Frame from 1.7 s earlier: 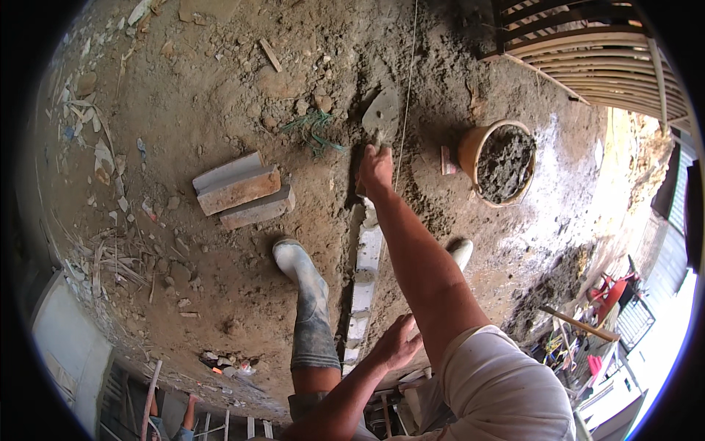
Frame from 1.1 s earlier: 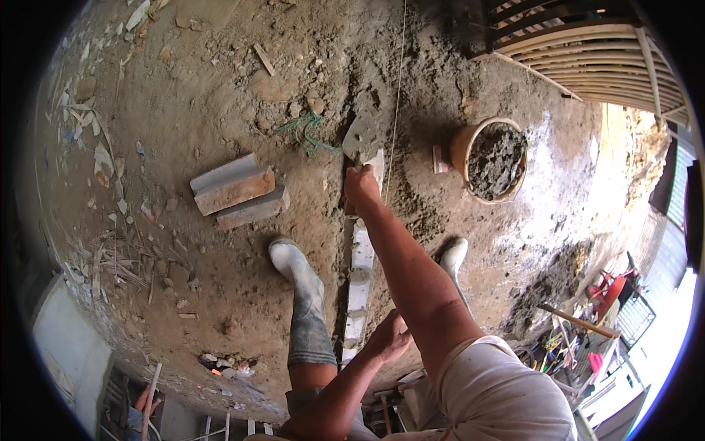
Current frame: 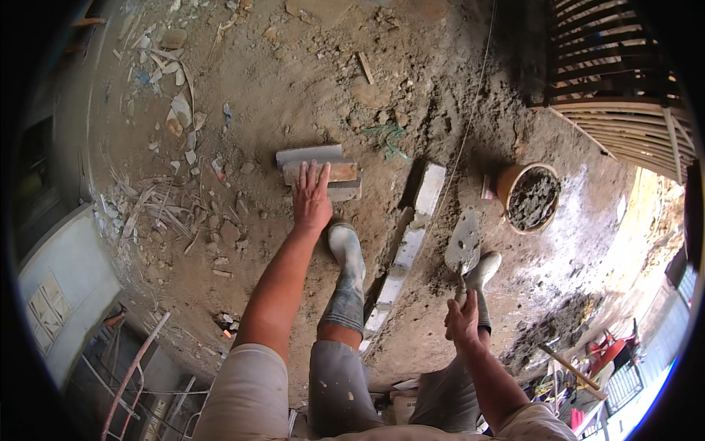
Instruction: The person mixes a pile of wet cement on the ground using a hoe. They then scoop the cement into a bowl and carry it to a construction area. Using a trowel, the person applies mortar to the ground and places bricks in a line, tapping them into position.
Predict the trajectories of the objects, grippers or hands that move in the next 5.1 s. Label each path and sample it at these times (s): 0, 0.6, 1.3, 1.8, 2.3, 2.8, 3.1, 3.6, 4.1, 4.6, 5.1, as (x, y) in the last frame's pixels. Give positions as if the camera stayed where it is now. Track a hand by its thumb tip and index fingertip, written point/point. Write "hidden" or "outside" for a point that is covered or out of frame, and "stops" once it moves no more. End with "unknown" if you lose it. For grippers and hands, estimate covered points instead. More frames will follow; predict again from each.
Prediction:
metal trowel with wooden handle: (463, 260) (447, 263) (453, 261) (460, 259) (486, 244) (515, 203) (543, 172) (520, 103) (497, 99) (500, 104) (507, 105)
tan-stained brick: (328, 172) (402, 152) (445, 119) (448, 129) stops
left hand: (323, 194)/(325, 166) (389, 167)/(381, 150) (442, 133)/(421, 102) (448, 141)/(437, 110) (442, 140)/(440, 110) (444, 143)/(440, 113) (444, 144)/(441, 114) (443, 145)/(441, 114) (446, 146)/(442, 114) (435, 150)/(426, 134) (430, 147)/(417, 128)
right hand: (450, 300)/(458, 292) (441, 302)/(445, 297) (453, 302)/(453, 298) (460, 298)/(463, 294) (478, 287)/(479, 280) (504, 246)/(503, 234) (514, 195)/(518, 184) (484, 119)/(490, 108) (467, 112)/(472, 110) (466, 125)/(473, 122) (473, 138)/(482, 139)

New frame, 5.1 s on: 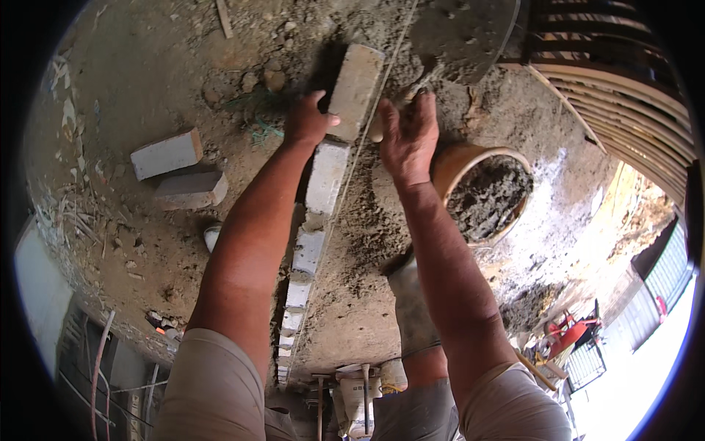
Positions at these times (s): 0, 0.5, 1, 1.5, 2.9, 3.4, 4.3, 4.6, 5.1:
metal trowel with wooden handle: (446, 55) (473, 234) (461, 242) (456, 238) (338, 198) (338, 200) (491, 259) (492, 234) (476, 238)
left hand: (328, 122)/(313, 95) (346, 318)/(336, 293) (371, 341)/(364, 321) (372, 340)/(366, 320) (371, 347)/(367, 326) (368, 349)/(367, 329) (368, 344)/(363, 322) stops
right hand: (378, 110)/(395, 112) (460, 272)/(460, 265) (452, 267)/(452, 262) (442, 272)/(435, 270) (342, 228)/(350, 219) (336, 229)/(344, 219) (475, 297)/(484, 287) (480, 258)/(480, 256) (455, 254)/(457, 255)

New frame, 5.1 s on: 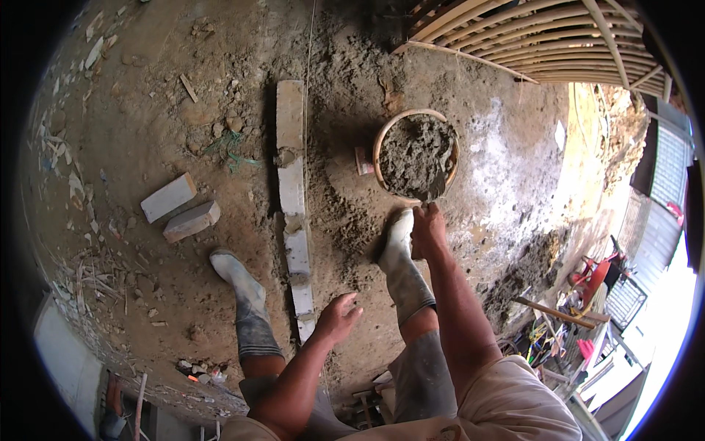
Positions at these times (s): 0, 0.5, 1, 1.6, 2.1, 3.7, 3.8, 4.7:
metal trowel with wooden handle: (431, 191) (421, 180) (450, 184) (336, 62) (313, 48) (427, 190) (424, 188) (313, 11)
left hand: (363, 310)/(354, 294) (351, 309)/(342, 295) (398, 311)/(386, 292) (377, 291)/(369, 266) (373, 332)/(373, 305) (390, 327)/(386, 299) (392, 327)/(388, 299) (379, 339)/(378, 318)
right hand: (417, 209)/(421, 211) (417, 190)/(416, 198) (449, 215)/(444, 213) (326, 103)/(330, 96) (295, 80)/(306, 71) (422, 224)/(417, 221) (418, 222)/(414, 217) (299, 36)/(310, 29)

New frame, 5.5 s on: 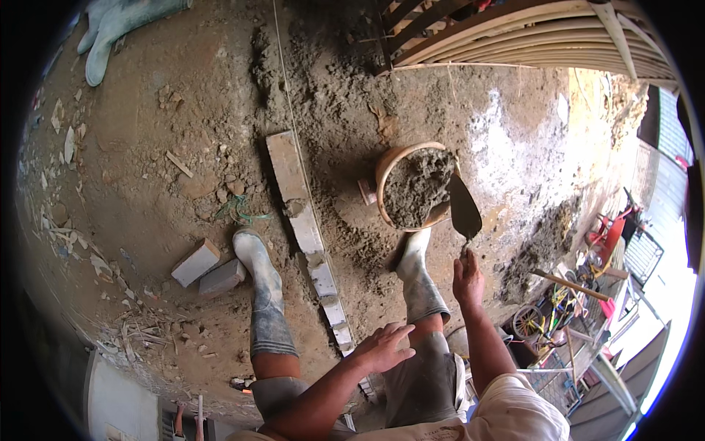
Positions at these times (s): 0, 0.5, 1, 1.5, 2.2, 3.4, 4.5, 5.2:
metal trowel with wooden handle: (466, 223) (424, 214) (439, 222) (289, 123) (278, 37) (433, 200) (296, 87) (331, 93)
right hand: (456, 261)/(467, 248) (416, 235)/(419, 230) (439, 258)/(435, 249) (303, 167)/(301, 153) (266, 77)/(280, 63) (427, 221)/(431, 213) (301, 149)/(309, 126) (321, 151)/(335, 128)

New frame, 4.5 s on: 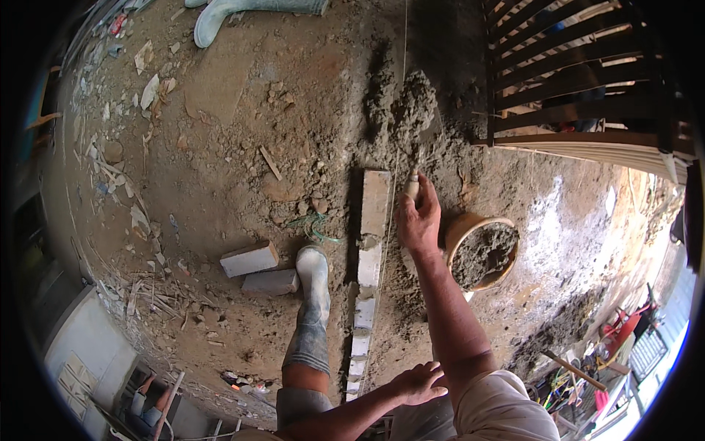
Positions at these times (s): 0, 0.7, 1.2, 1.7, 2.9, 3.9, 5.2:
metal trowel with wooden handle: (416, 138) (447, 155) (491, 304) (466, 270) (412, 155) (494, 271) (478, 279)
grey brick: (270, 282) (270, 282) (270, 282) (270, 282) (270, 282) (270, 282) (294, 299)
left hand: (443, 391)/(446, 368) (446, 393)/(450, 369) (440, 390)/(443, 368) (437, 389)/(435, 368) (438, 406)/(444, 390) (351, 301)/(342, 284) (284, 315)/(294, 296)
right hand: (407, 195)/(416, 177) (424, 203)/(439, 187) (485, 332)/(489, 325) (469, 285)/(461, 280) (377, 204)/(393, 187) (477, 312)/(488, 300) (333, 335)/(346, 299)

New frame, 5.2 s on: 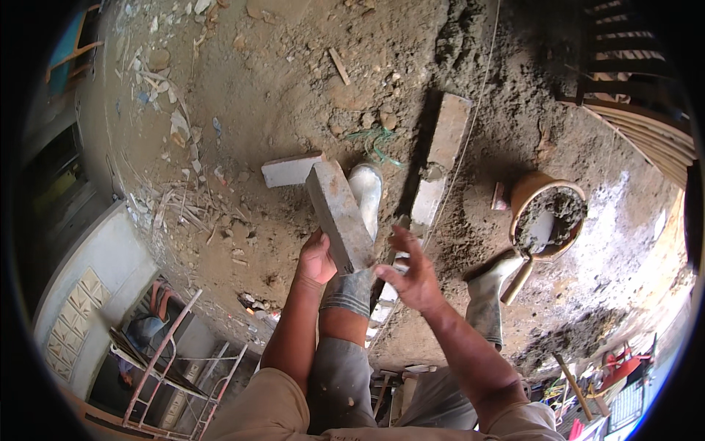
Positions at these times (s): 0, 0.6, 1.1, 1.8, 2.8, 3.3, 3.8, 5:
white brick: (291, 170) (291, 170) (291, 170) (291, 170) (410, 103) (454, 42) (460, 54) (462, 56)
grey brick: (339, 216) (368, 195) (422, 138) (277, 107) (285, 98) stops
left hand: (322, 236)/(337, 217) (369, 215)/(350, 183) (402, 156)/(396, 120) (284, 142)/(266, 120) (418, 108)/(372, 66) (468, 43)/(428, 7) (471, 57)/(438, 22) (457, 64)/(443, 32)
right hand: (378, 267)/(399, 229) (364, 243)/(390, 208) (417, 271)/(431, 253) (427, 280)/(436, 263) (424, 294)/(435, 277) (450, 295)/(455, 285) (428, 298)/(433, 287) (519, 271)/(522, 272)

